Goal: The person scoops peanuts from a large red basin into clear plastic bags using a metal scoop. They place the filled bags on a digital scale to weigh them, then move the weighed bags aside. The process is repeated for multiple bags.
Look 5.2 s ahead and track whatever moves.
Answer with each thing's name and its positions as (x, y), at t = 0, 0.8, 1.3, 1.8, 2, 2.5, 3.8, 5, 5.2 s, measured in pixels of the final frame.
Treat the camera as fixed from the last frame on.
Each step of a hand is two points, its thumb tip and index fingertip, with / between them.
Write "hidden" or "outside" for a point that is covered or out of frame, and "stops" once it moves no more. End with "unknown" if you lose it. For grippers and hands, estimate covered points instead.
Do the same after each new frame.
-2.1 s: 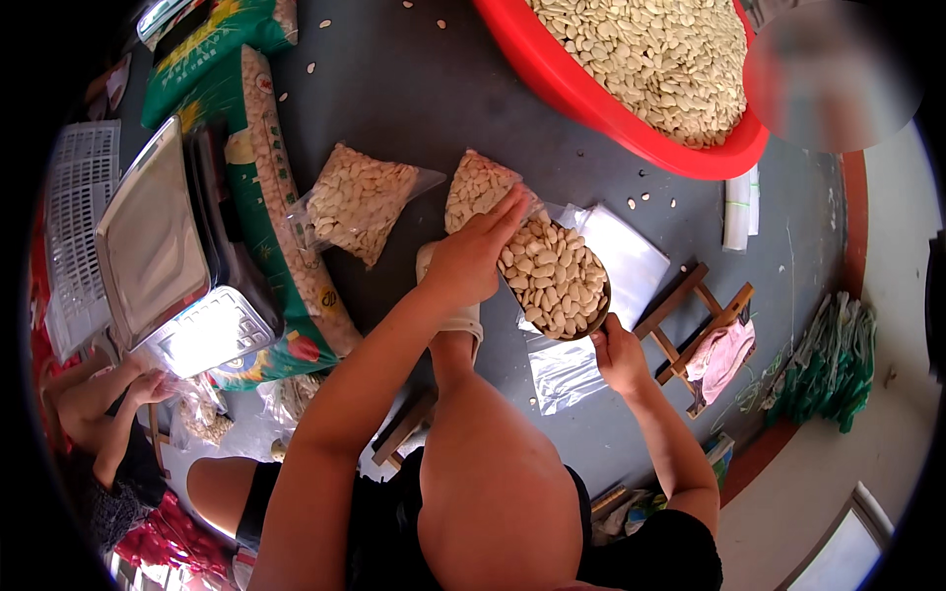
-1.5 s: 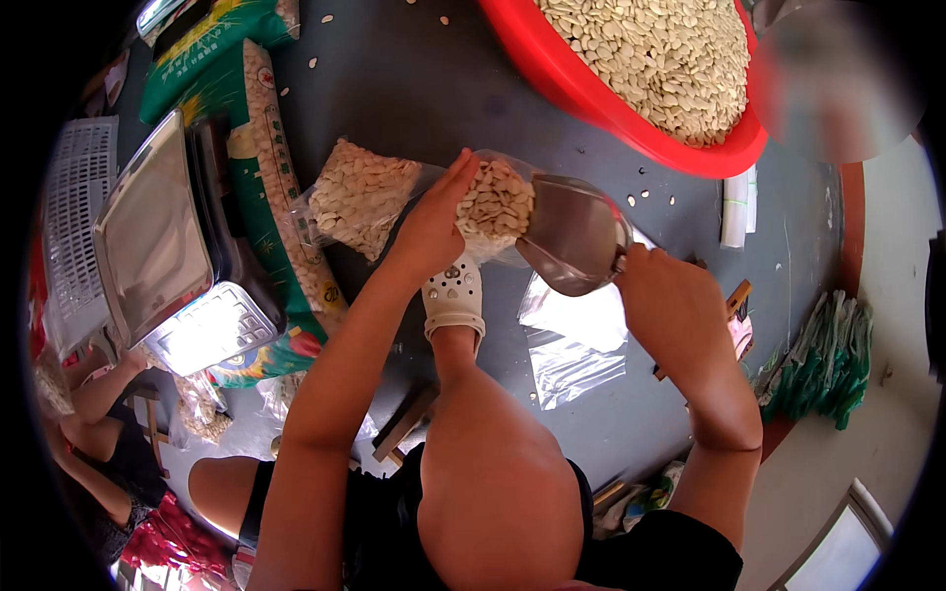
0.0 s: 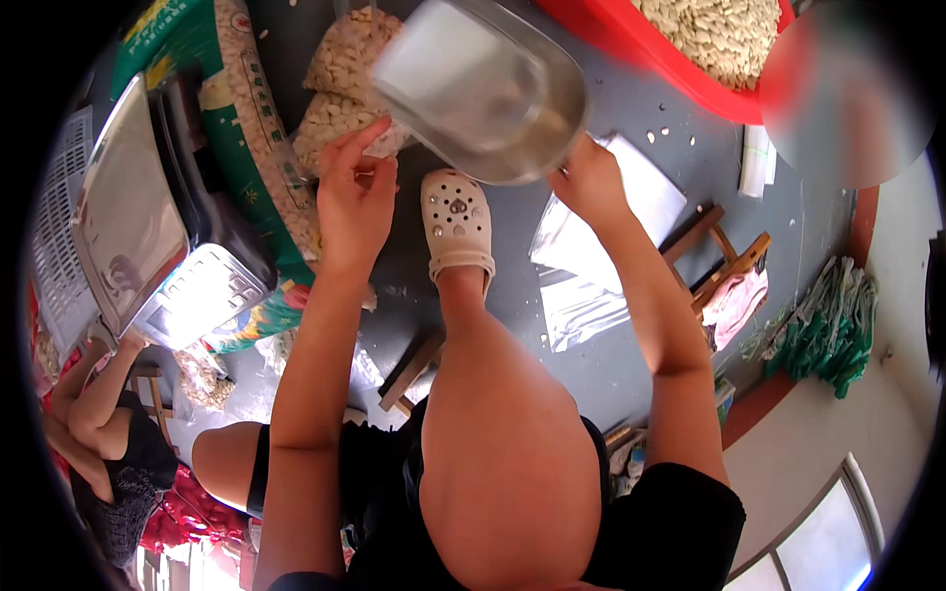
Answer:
metal scoop: (485, 92) (595, 225) (568, 161) (573, 150) (576, 143) (629, 170) outside (597, 226) (579, 233)
clear plastic bag of seeds: hidden (583, 265) (507, 277) (504, 257) (507, 266) (515, 232) (503, 211) (538, 156) (559, 174)
left hand: (386, 160)/(387, 131) (482, 239)/(491, 229) (538, 217)/(535, 221) (501, 207)/(491, 212) (520, 243)/(501, 234) (462, 211)/(482, 199) (449, 174)/(479, 158) (487, 178)/(519, 102) (513, 204)/(561, 134)
right hand: (536, 156)/(548, 125) (573, 272)/(585, 264) (522, 242)/(539, 215) (532, 235)/(547, 217) (529, 227)/(544, 213) (590, 244)/(594, 231) (706, 11)/(698, 35) (632, 295)/(645, 285) (611, 290)/(625, 282)

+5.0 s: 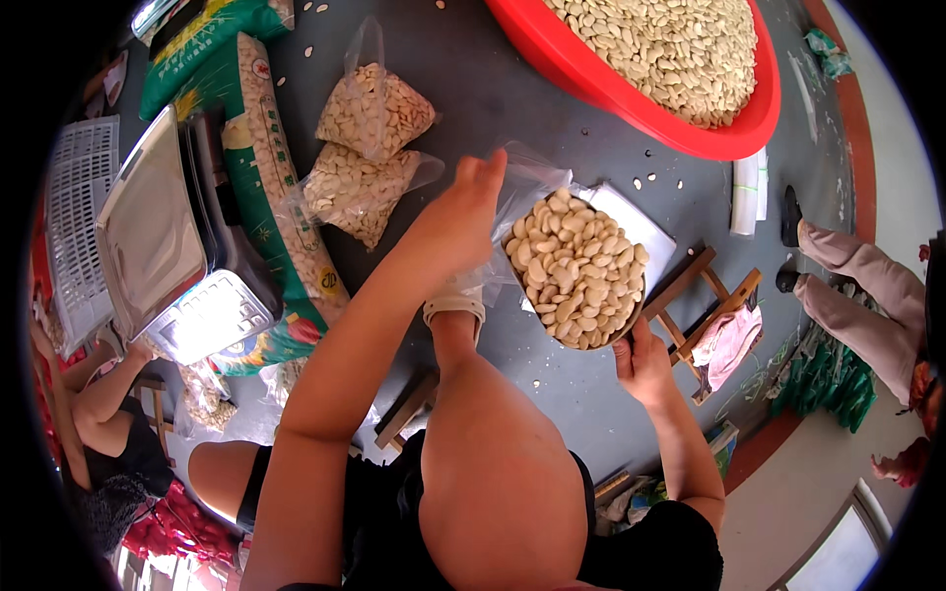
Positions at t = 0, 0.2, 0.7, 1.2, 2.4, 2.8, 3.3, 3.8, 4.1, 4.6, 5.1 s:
metal scoop: (578, 272) (563, 279) (559, 207) (709, 89) (692, 84) (553, 249) (537, 233) (658, 109) (683, 8) outside outside
clear plastic bag of seeds: (517, 207) (536, 223) (504, 178) (502, 183) (497, 184) (492, 178) (496, 184) stops
left hand: (471, 228)/(500, 158) (495, 252)/(538, 185) (484, 217)/(524, 149) (474, 214)/(498, 147) (461, 206)/(498, 139) (461, 218)/(499, 149) (455, 214)/(492, 148) (444, 206)/(477, 136) (437, 205)/(471, 139) (437, 211)/(468, 151) (438, 216)/(465, 162)
right hand: (612, 336)/(625, 326) (594, 333)/(608, 324) (616, 257)/(626, 257) (740, 129)/(744, 139) (694, 178)/(686, 180) (595, 313)/(608, 312) (589, 288)/(605, 287) (683, 205)/(679, 209) (716, 53)/(720, 54) (567, 155)/(567, 144) (550, 151)/(551, 143)

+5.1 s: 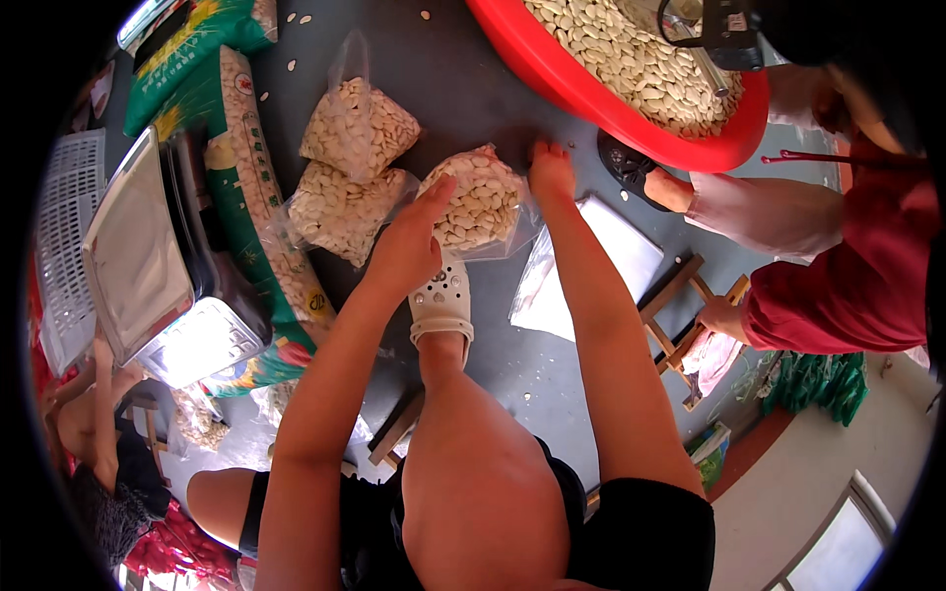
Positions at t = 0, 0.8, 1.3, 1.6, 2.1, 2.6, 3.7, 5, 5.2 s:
clear plastic bag of seeds: (479, 202) (473, 205) (474, 201) (335, 244) (113, 282) stops
left hand: (425, 237)/(451, 180) (429, 232)/(422, 177) (411, 246)/(391, 183) (200, 305)/(154, 244) (67, 304)/(49, 297) (143, 489)/(106, 470) (280, 478)/(276, 459) (296, 442)/(290, 431) (295, 448)/(282, 432)
right hand: (536, 164)/(537, 155) (500, 209)/(534, 177) (537, 174)/(550, 187) (408, 179)/(450, 250) (103, 323)/(133, 284) (138, 406)/(136, 357) (123, 280)/(95, 233) (294, 445)/(299, 443) (288, 395)/(296, 402)

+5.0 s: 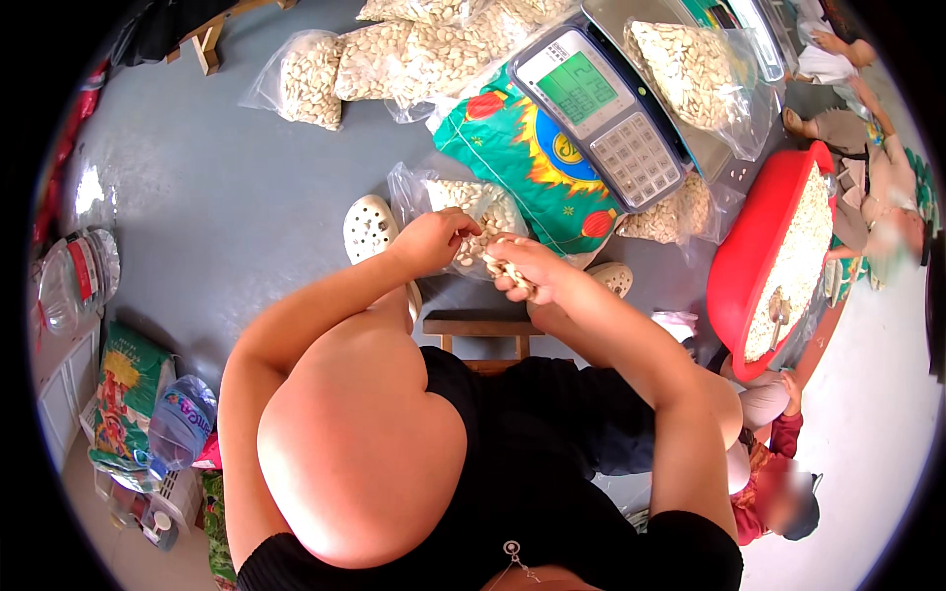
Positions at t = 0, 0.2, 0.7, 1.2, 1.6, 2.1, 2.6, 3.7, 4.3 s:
left hand: (460, 240)/(477, 230) (454, 243)/(479, 223) (477, 217)/(471, 211) (471, 235)/(492, 219) (462, 236)/(482, 214) (459, 238)/(482, 211) (462, 236)/(487, 203) (462, 240)/(490, 211) (465, 241)/(487, 214)
right hand: (490, 246)/(492, 250) (491, 208)/(480, 217) (537, 219)/(537, 224) (770, 126)/(765, 97) (666, 71)/(689, 39) (701, 60)/(707, 46) (768, 100)/(777, 90) (721, 112)/(722, 99) (669, 52)/(685, 41)

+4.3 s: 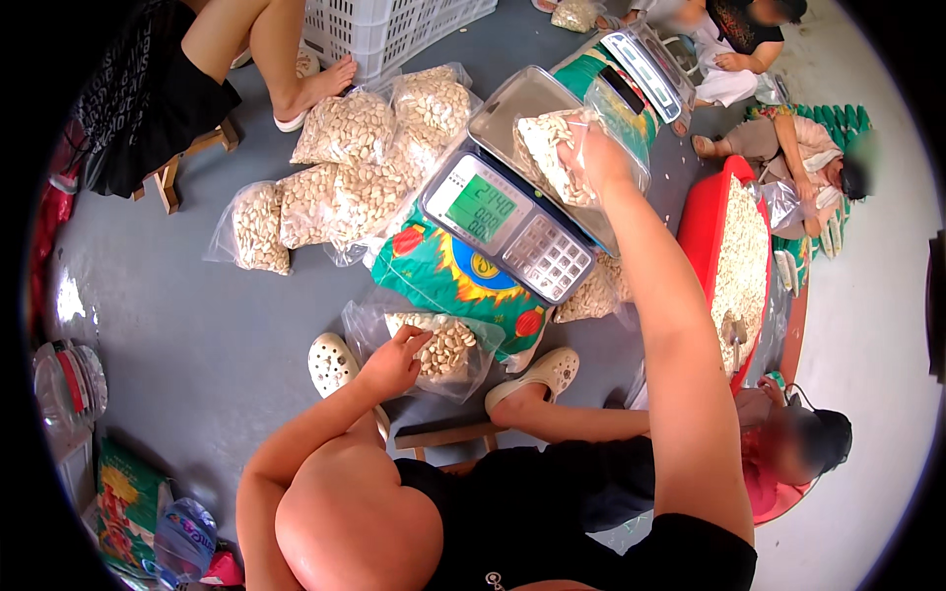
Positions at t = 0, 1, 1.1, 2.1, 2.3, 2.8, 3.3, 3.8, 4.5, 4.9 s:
right hand: (558, 145)/(572, 126) (443, 358)/(444, 353) (440, 357)/(440, 352) (598, 134)/(603, 139) (615, 123)/(616, 133) (473, 322)/(476, 327) (590, 170)/(599, 174) (560, 149)/(578, 140) (633, 183)/(628, 199) (494, 320)/(497, 326)

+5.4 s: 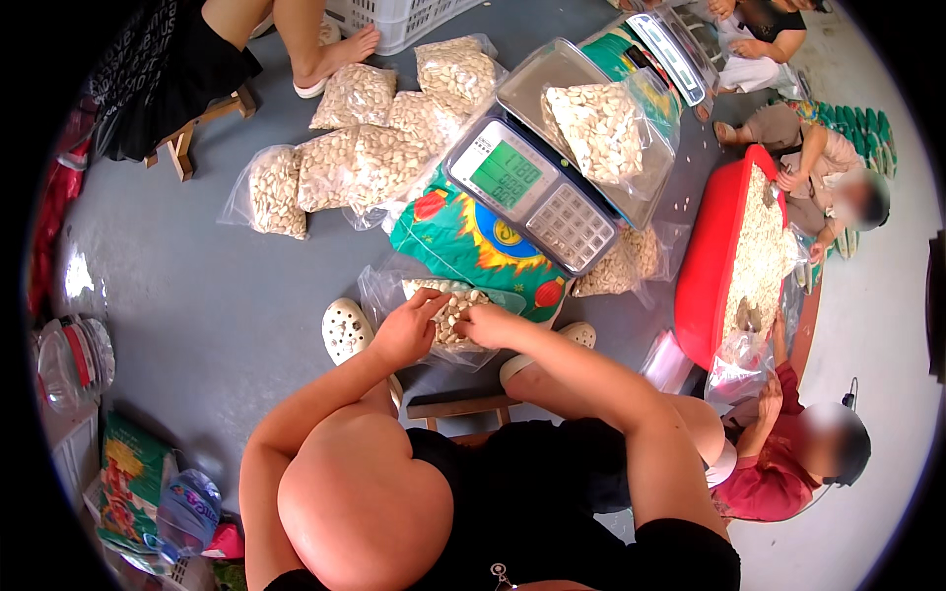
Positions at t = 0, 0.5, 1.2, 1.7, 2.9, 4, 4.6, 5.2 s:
clear plastic bag of seeds: (599, 131) (599, 131) (599, 131) (599, 131) (599, 131) (583, 97) (359, 95) (383, 106)
right hand: (456, 327)/(461, 328) (676, 110)/(666, 112) (617, 211)/(612, 223) (702, 133)/(684, 126) (664, 157)/(665, 153) (651, 39)/(656, 65) (370, 61)/(397, 59) (668, 236)/(680, 241)

